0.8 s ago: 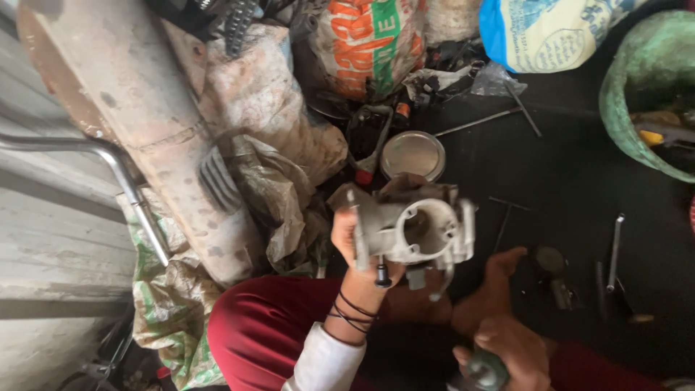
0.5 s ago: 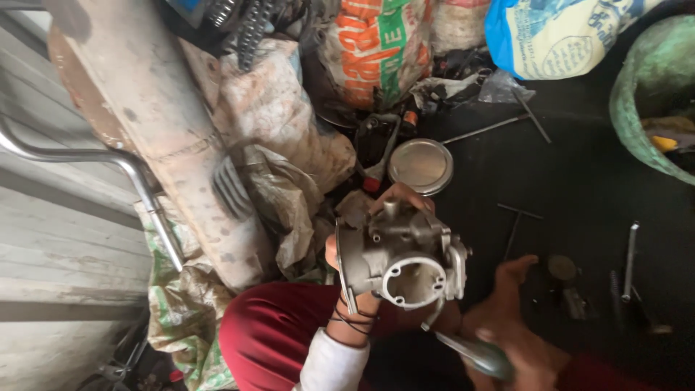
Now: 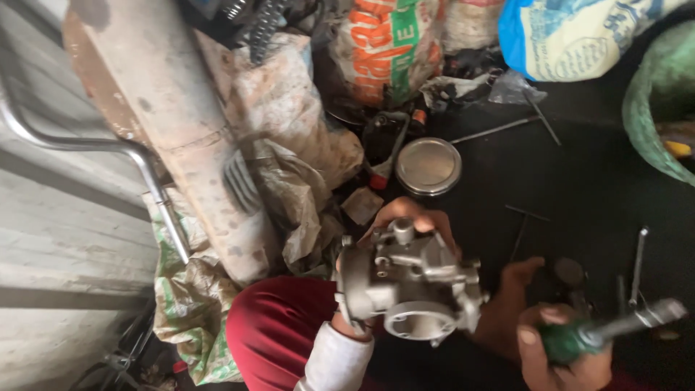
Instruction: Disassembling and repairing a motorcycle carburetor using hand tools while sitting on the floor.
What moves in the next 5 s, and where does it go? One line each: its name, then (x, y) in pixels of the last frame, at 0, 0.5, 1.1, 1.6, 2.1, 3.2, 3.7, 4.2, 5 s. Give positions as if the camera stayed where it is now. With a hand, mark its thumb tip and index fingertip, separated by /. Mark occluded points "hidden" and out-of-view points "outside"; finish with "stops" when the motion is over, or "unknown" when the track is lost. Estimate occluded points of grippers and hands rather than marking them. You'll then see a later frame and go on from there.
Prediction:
silver metal carburetor body: (410, 282) (385, 289) (426, 301) (470, 319) (514, 294) (572, 337) (560, 345) (557, 351) (543, 317)
green-handled screwdriver: (597, 333) (570, 314) (585, 305) (608, 299) (574, 296) (506, 259) (496, 266) (476, 274) (508, 278)
left hand: (337, 254)/(447, 232) (350, 224)/(440, 259) (350, 257)/(462, 280) (405, 339)/(489, 243) (500, 376)/(499, 227) outside/(567, 271) (541, 380)/(561, 275) (539, 375)/(571, 290) (535, 354)/(551, 268)
right hand: (530, 318)/(552, 315) (525, 326)/(551, 313) (532, 323)/(556, 308) (584, 344)/(567, 316) (563, 336)/(534, 282) (474, 323)/(460, 299) (467, 375)/(457, 353) (474, 379)/(465, 361) (483, 291)/(475, 286)

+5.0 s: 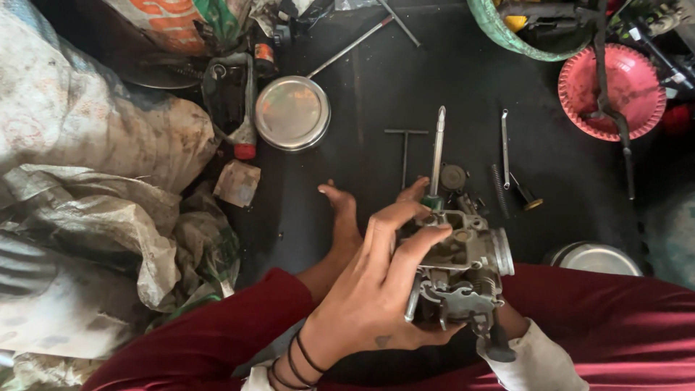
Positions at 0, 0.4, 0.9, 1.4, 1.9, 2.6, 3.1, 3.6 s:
silver metal carburetor body: (460, 272) (463, 282) (450, 301) (445, 297) (438, 265) (395, 224) (397, 250) (397, 250)
green-handled screwdriver: (434, 191) (444, 189) (503, 177) (529, 190) (513, 200) (357, 244) (374, 218) hidden
left hand: (465, 316)/(446, 227) (445, 288)/(436, 270) (412, 305)/(419, 317) (411, 297)/(417, 318) (399, 262)/(394, 268) (367, 237)/(355, 211) (355, 238)/(354, 192) (317, 206)/(338, 220)
right hand: (417, 215)/(409, 213) (430, 214)/(420, 217) (472, 191)/(459, 203) (551, 198)/(491, 201) (526, 212)/(483, 212) (363, 259)/(361, 242) (377, 229)/(375, 223) (358, 261)/(355, 256)

